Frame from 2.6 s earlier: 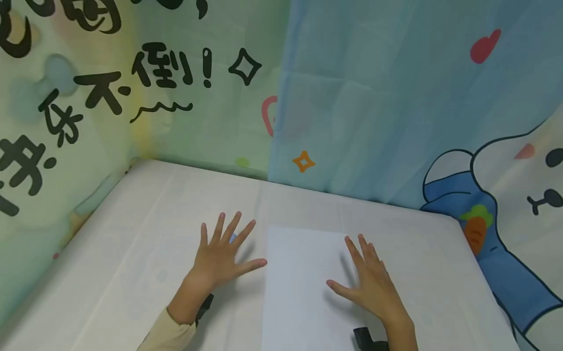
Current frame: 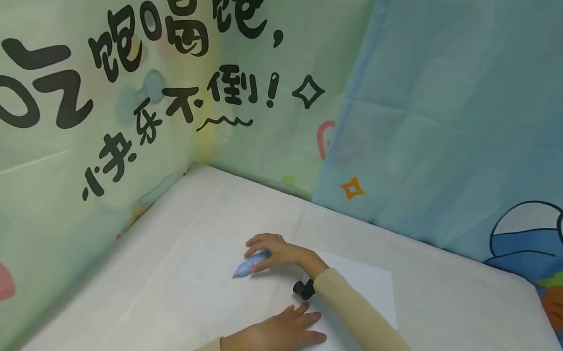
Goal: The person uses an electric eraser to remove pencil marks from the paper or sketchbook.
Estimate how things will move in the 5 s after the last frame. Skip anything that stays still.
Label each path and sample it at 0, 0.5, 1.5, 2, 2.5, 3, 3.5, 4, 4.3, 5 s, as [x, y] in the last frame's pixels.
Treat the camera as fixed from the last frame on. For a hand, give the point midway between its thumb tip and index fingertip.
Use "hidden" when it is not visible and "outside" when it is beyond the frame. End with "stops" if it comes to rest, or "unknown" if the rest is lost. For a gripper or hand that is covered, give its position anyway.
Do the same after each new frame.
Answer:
light blue electric eraser: [252, 263] [254, 264] [269, 252] [302, 246] [339, 247] [361, 259] [382, 259] [392, 263] stops
left hand: [334, 339] [335, 339] [335, 343] [337, 344] [341, 350] outside outside outside outside outside
right hand: [271, 258] [272, 258] [285, 246] [317, 237] [352, 236] [369, 256] [388, 255] [396, 257] [397, 260] [398, 262]

